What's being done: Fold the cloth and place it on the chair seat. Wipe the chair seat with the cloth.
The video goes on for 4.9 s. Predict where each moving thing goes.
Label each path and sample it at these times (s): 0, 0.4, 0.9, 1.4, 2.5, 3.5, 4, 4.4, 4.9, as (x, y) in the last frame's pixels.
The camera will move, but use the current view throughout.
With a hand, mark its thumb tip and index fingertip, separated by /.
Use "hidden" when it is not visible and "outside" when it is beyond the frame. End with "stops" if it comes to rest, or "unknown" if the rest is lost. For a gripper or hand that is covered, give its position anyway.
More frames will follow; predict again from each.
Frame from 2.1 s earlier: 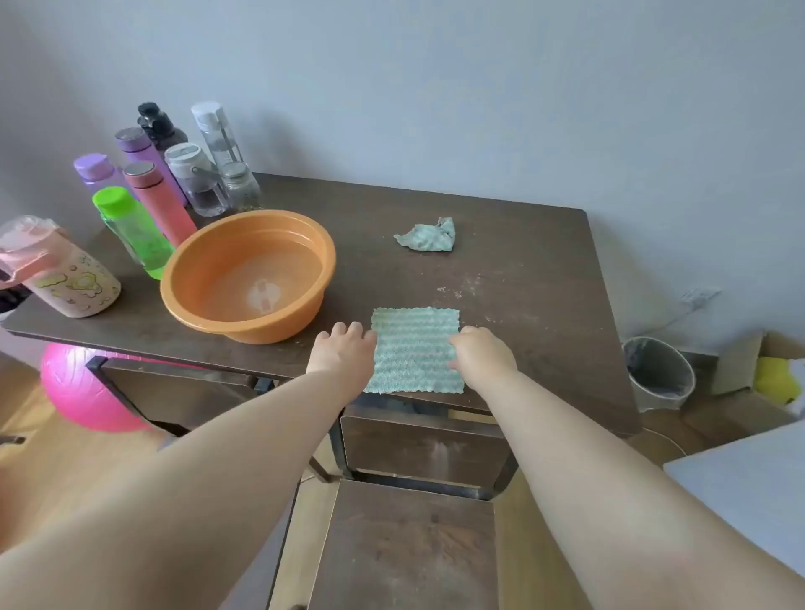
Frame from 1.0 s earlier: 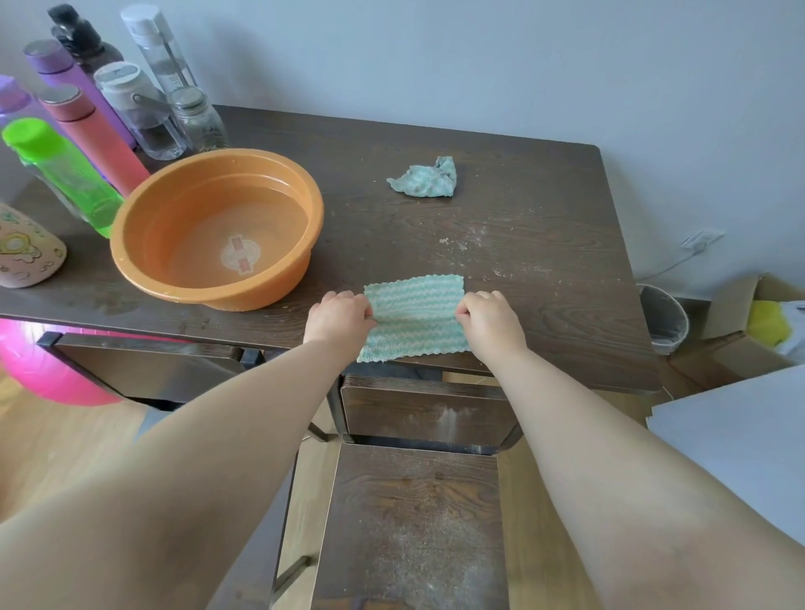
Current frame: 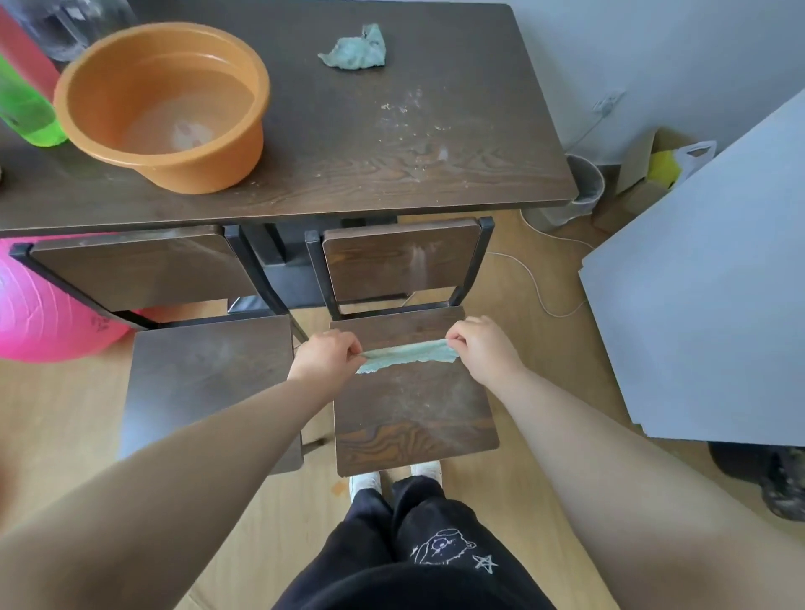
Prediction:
green and white striped cloth: (406, 355) (423, 412) (417, 392) (414, 373) (413, 370) (394, 370) (393, 370) (372, 353) (335, 333)
left hand: (361, 353)/(357, 356) (384, 412)/(378, 415) (383, 389)/(380, 390) (384, 354)/(379, 353) (374, 391)/(360, 364) (359, 398)/(344, 371) (353, 399)/(338, 375) (339, 387)/(323, 363) (324, 374)/(306, 351)
right hand: (458, 336)/(455, 346) (464, 394)/(460, 401) (451, 382)/(446, 386) (441, 349)/(440, 351) (443, 362)/(446, 363) (394, 366)/(392, 360) (393, 370)/(392, 367) (372, 346)/(373, 340) (334, 326)/(338, 316)

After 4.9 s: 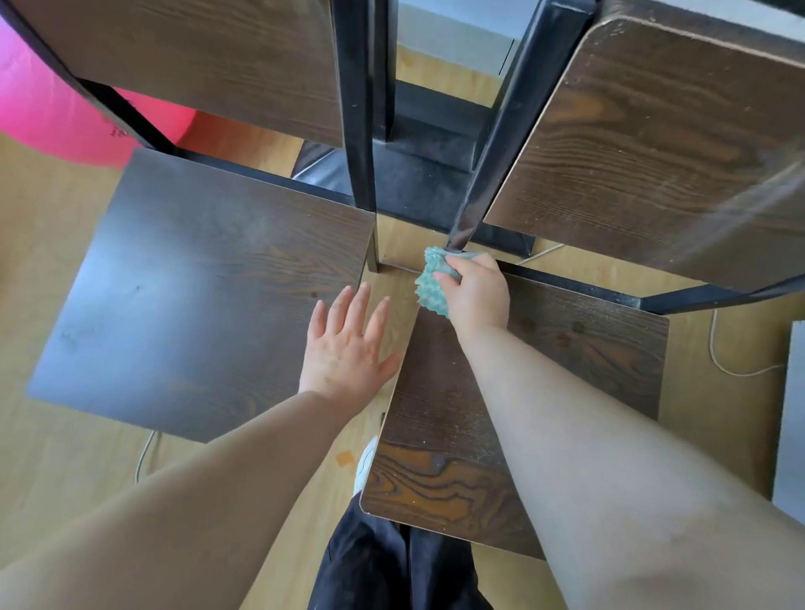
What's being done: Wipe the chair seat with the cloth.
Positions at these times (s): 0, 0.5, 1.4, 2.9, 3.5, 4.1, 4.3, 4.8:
green and white striped cloth: (439, 278) (436, 319) (388, 500) (457, 348) (414, 496) (629, 337) (603, 326) (501, 361)
left hand: (401, 345)/(385, 291) (392, 372)/(378, 317) (374, 449)/(359, 398) (397, 370)/(381, 326) (421, 393)/(408, 347) (455, 376)/(443, 331) (451, 376)/(437, 332) (442, 399)/(428, 353)
right hand: (444, 267)/(455, 251) (441, 316)/(446, 298) (397, 508)/(388, 485) (460, 345)/(459, 336) (420, 515)/(419, 508) (652, 323)/(654, 317) (619, 315)/(621, 304) (511, 360)/(504, 354)

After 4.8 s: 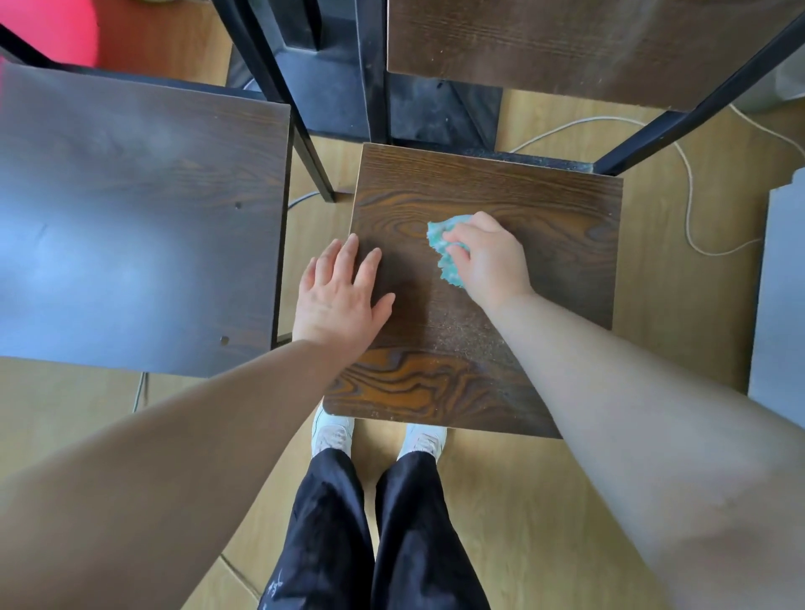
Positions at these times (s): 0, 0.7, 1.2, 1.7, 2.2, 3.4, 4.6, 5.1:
green and white striped cloth: (448, 247) (397, 386) (610, 217) (603, 200) (602, 200) (413, 378) (504, 340) (445, 400)
left hand: (387, 290)/(369, 247) (386, 287)/(367, 244) (406, 243)/(386, 202) (425, 245)/(403, 208) (457, 250)/(436, 211) (418, 284)/(401, 242) (463, 313)/(451, 271) (470, 309)/(461, 268)
right hand: (456, 243)/(450, 240) (404, 395)/(398, 387) (632, 199)/(628, 193) (619, 192)/(619, 179) (621, 191)/(622, 181) (416, 402)/(406, 383) (508, 342)/(505, 330) (458, 390)/(445, 377)

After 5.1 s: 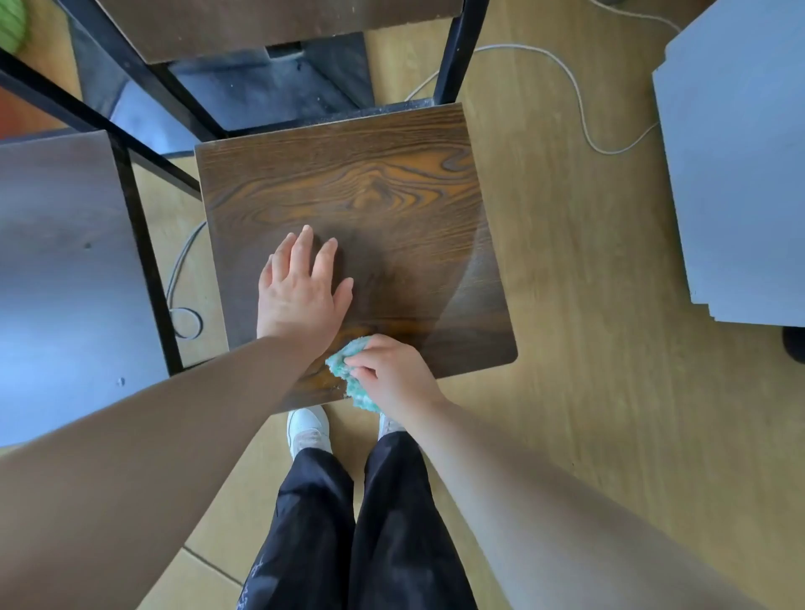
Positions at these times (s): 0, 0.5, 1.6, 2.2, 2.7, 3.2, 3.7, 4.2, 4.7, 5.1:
green and white striped cloth: (352, 371) (456, 197) (451, 322) (329, 376) (500, 347) (491, 346) (354, 372) (225, 410) (306, 204) (254, 268)
left hand: (343, 277)/(325, 241) (395, 208)/(376, 172) (309, 270)/(290, 235) (279, 293)/(256, 255) (397, 279)/(380, 240) (369, 279)/(351, 242) (256, 306)/(237, 272) (175, 317)/(154, 287) (165, 259)/(142, 232) (158, 268)/(134, 242)
right hand: (359, 357)/(348, 349) (466, 190)/(456, 190) (460, 316)/(453, 296) (340, 382)/(331, 363) (515, 344)/(507, 326) (506, 348)/(498, 328) (363, 380)/(356, 352) (241, 415)/(229, 399) (308, 187)/(306, 173) (249, 261)/(245, 256)

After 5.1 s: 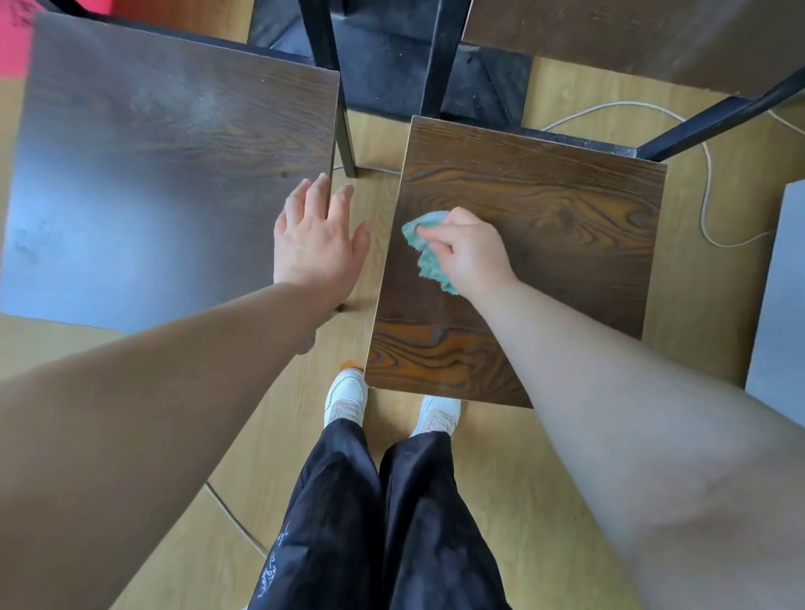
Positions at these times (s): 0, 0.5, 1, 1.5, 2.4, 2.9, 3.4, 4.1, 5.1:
green and white striped cloth: (429, 248) (371, 389) (545, 290) (594, 237) (418, 155) (392, 271) (378, 372) (577, 279) (389, 366)
left hand: (361, 220)/(340, 186) (340, 281)/(319, 247) (398, 267)/(378, 230) (418, 220)/(398, 184) (342, 202)/(320, 168) (352, 231)/(332, 195) (375, 274)/(358, 239) (436, 246)/(417, 214) (378, 281)/(363, 247)
right hand: (430, 240)/(422, 232) (380, 406)/(363, 393) (563, 286)/(560, 267) (615, 229)/(621, 216) (431, 135)/(425, 119) (396, 268)/(387, 260) (390, 374)/(374, 360) (593, 277)/(587, 258) (406, 377)/(389, 364)

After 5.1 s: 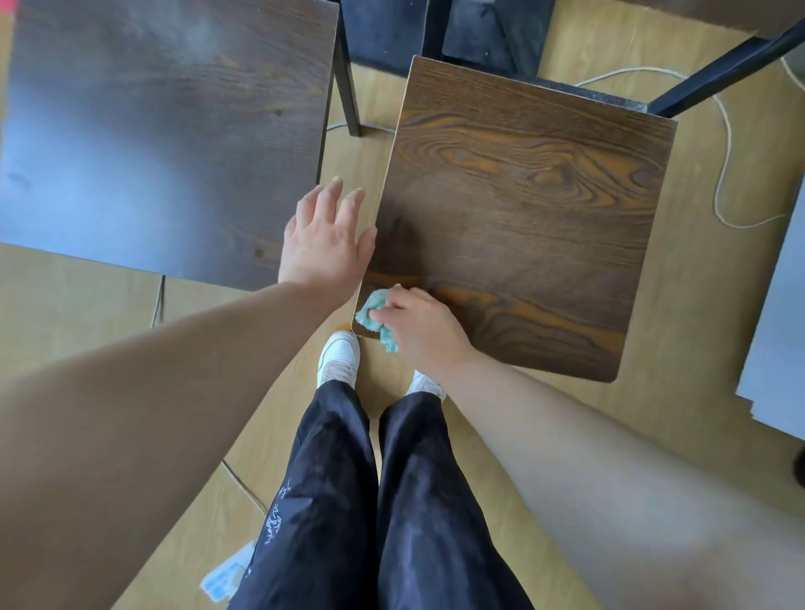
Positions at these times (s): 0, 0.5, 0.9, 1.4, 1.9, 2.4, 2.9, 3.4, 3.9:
green and white striped cloth: (376, 317) (570, 302) (580, 292) (406, 283) (426, 313) (582, 364) (453, 330) (326, 320) (435, 274)
left hand: (367, 226)/(353, 191) (438, 228)/(431, 189) (459, 207)/(451, 168) (374, 237)/(363, 204) (358, 244)/(348, 209) (396, 255)/(386, 219) (371, 255)/(361, 220) (323, 245)/(312, 210) (336, 225)/(328, 185)
right hand: (393, 328)/(377, 314) (588, 300)/(590, 281) (597, 294)/(594, 267) (412, 299)/(409, 279) (442, 320)/(430, 301) (591, 373)/(587, 354) (459, 343)/(456, 325) (334, 336)/(330, 328) (450, 267)/(448, 254)

